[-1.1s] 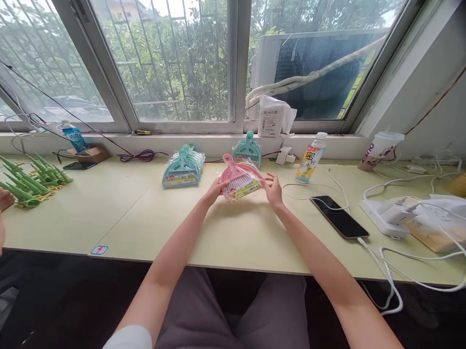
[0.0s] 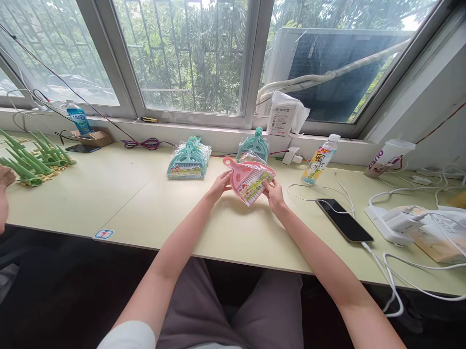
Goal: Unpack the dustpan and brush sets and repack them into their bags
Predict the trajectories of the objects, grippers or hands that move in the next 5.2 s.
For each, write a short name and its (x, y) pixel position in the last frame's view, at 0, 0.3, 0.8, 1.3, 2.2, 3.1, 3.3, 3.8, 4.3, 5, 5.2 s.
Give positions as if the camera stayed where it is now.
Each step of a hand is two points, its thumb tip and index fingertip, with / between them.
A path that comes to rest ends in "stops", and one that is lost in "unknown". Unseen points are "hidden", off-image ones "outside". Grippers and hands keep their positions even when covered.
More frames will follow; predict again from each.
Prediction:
pink dustpan: (249, 179) (246, 182) (268, 172) (262, 175) (248, 189) (249, 195) (251, 192) (250, 189) (227, 178) (231, 190) (231, 191)
pink hand brush: (250, 181) (247, 183) (268, 174) (262, 177) (248, 192) (250, 197) (252, 194) (253, 191) (272, 182) (263, 194) (264, 195)
clear plastic bag: (250, 180) (244, 177) (191, 155) (182, 170) stops
colourful label card: (256, 187) (253, 189) (274, 180) (268, 183) (299, 191) stops
left hand: (234, 174)/(237, 172) (227, 173)/(228, 175) (179, 168)/(178, 162) (210, 165)/(206, 157) (238, 176)/(243, 179) (246, 179)/(251, 183) (245, 178)/(252, 176) (244, 182)/(247, 177) (216, 173)/(219, 168) (218, 177)/(216, 180) (219, 176)/(216, 178)
right hand: (262, 179)/(265, 178) (260, 181)/(263, 178) (279, 176)/(281, 174) (273, 178)/(275, 176) (269, 179)/(263, 183) (261, 183)/(257, 190) (260, 181)/(258, 187) (259, 178)/(258, 186) (270, 172)/(273, 175) (269, 185)/(270, 186) (269, 185)/(273, 187)

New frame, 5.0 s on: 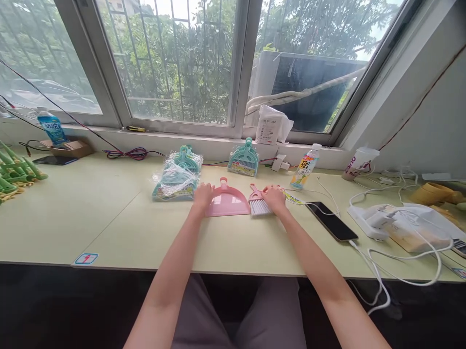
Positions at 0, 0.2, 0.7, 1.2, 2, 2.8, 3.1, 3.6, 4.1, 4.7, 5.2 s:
pink dustpan: (226, 200) (227, 201) (228, 202) (238, 202) (254, 210) (253, 203) (254, 197) (234, 188) (240, 185) (237, 180) (244, 181)
pink hand brush: (258, 202) (259, 202) (263, 208) (266, 205) (258, 212) (255, 206) (255, 201) (234, 190) (239, 189) (237, 182) (245, 183)
colourful label card: (294, 199) (294, 199) (294, 199) (294, 199) (294, 199) (294, 199) (294, 199) (284, 194) (250, 188) (245, 189) (254, 190)
left hand: (214, 187)/(211, 190) (214, 185)/(211, 187) (214, 191)/(213, 194) (228, 192)/(223, 197) (234, 200)/(240, 203) (238, 191)/(239, 178) (252, 198)/(251, 193) (228, 181)/(229, 179) (232, 180)/(235, 179) (233, 187)/(229, 175) (214, 177)/(217, 174)
right hand: (263, 192)/(264, 193) (263, 192)/(266, 194) (259, 199)/(263, 200) (262, 196)/(264, 196) (247, 202)/(248, 202) (250, 194)/(252, 194) (259, 184)/(257, 187) (280, 196)/(276, 195) (246, 194)/(238, 188) (254, 185)/(265, 175) (252, 190)/(257, 186)

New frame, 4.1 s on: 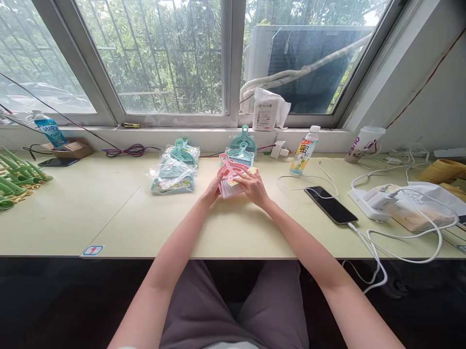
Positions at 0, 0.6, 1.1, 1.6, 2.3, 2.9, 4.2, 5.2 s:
pink dustpan: (234, 174) (231, 169) (239, 170) (237, 175) (238, 176) (236, 177) (236, 175) (241, 167)
pink hand brush: (234, 178) (232, 171) (239, 172) (238, 176) (238, 177) (236, 178) (236, 176) (242, 168)
clear plastic bag: (172, 174) (172, 174) (172, 174) (165, 175) (206, 178) (208, 182) (215, 154) (239, 162)
left hand: (225, 170)/(230, 168) (227, 177)/(224, 165) (208, 168)/(211, 165) (189, 177)/(182, 169) (202, 178)/(202, 168) (205, 185)/(208, 186) (212, 171)/(216, 171) (228, 171)/(233, 171)
right hand: (241, 182)/(233, 177) (248, 173)/(259, 162) (246, 178)/(252, 173) (245, 180)/(250, 175) (245, 181)/(249, 176) (245, 181)/(248, 176) (243, 180)/(245, 178) (248, 175)/(249, 172)

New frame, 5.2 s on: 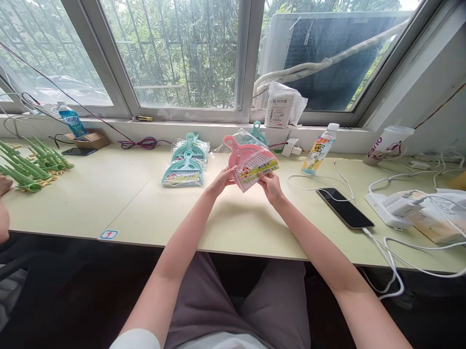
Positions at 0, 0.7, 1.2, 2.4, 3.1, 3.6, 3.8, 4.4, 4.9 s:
pink dustpan: (251, 163) (250, 163) (252, 164) (254, 160) (253, 162) (239, 166) (241, 167) (245, 168) (254, 165)
pink hand brush: (253, 164) (251, 165) (252, 166) (254, 163) (254, 164) (240, 167) (242, 168) (246, 170) (254, 167)
clear plastic bag: (250, 158) (251, 165) (252, 167) (255, 164) (254, 165) (241, 170) (243, 171) (246, 172) (254, 168)
colourful label card: (258, 172) (256, 174) (257, 174) (259, 173) (258, 173) (243, 174) (244, 176) (248, 179) (253, 176)
left hand: (238, 166)/(243, 167) (243, 171)/(243, 162) (245, 177)/(244, 164) (247, 174)/(246, 163) (244, 176)/(243, 164) (228, 170)/(233, 165) (231, 171)/(237, 168) (239, 179)/(242, 171) (243, 175)/(242, 169)
right hand: (259, 171)/(260, 169) (256, 175)/(260, 171) (265, 166)/(262, 168) (260, 172)/(262, 169) (262, 171)/(261, 168) (268, 179)/(265, 165) (263, 175)/(262, 175) (264, 173)/(264, 170) (267, 174)/(268, 170)

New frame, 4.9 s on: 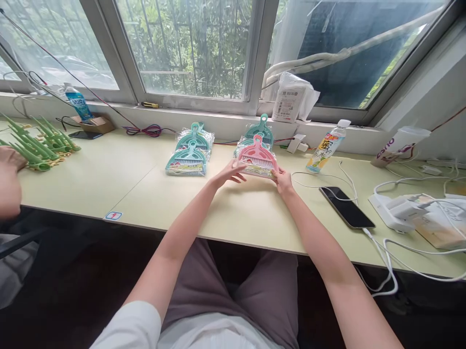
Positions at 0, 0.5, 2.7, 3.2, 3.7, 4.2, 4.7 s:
pink dustpan: (257, 158) (243, 161) (190, 138) (199, 132) (204, 132) stops
pink hand brush: (257, 160) (244, 164) (191, 141) (199, 134) (204, 134) stops
clear plastic bag: (257, 161) (243, 164) (191, 141) (199, 134) (204, 133) stops
colourful label card: (256, 169) (243, 175) (191, 150) (200, 139) (203, 141) (202, 144) (202, 144)
stack of bagged teal dustpan sets: (191, 152) (191, 152) (191, 133) (201, 118) (205, 122) stops
left hand: (246, 166)/(245, 161) (226, 166)/(226, 167) (183, 147)/(186, 142) (192, 141)/(190, 129) (196, 130)/(200, 127) (196, 130)/(202, 133) (194, 137)/(190, 130)
right hand: (270, 168)/(271, 164) (256, 172)/(260, 165) (205, 150)/(205, 145) unknown

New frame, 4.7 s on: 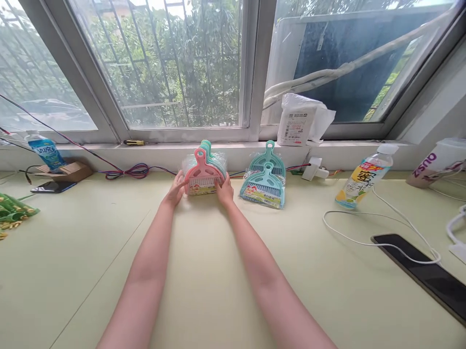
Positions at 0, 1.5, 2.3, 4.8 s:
colourful label card: (202, 189) (211, 195) stops
stack of bagged teal dustpan sets: (207, 163) (216, 168) stops
teal dustpan and brush set: (263, 186) (265, 212) (262, 201) hidden
clear plastic bag: (262, 188) (271, 227) (272, 202) (175, 232)
colourful label card: (261, 197) (276, 233) (295, 222) (394, 264)
left hand: (191, 180)/(185, 169) (262, 222)/(257, 212) (270, 232)/(261, 205) unknown
right hand: (216, 180)/(227, 173) (299, 231)/(290, 216) (293, 224)/(295, 215) (330, 208)/(321, 218)

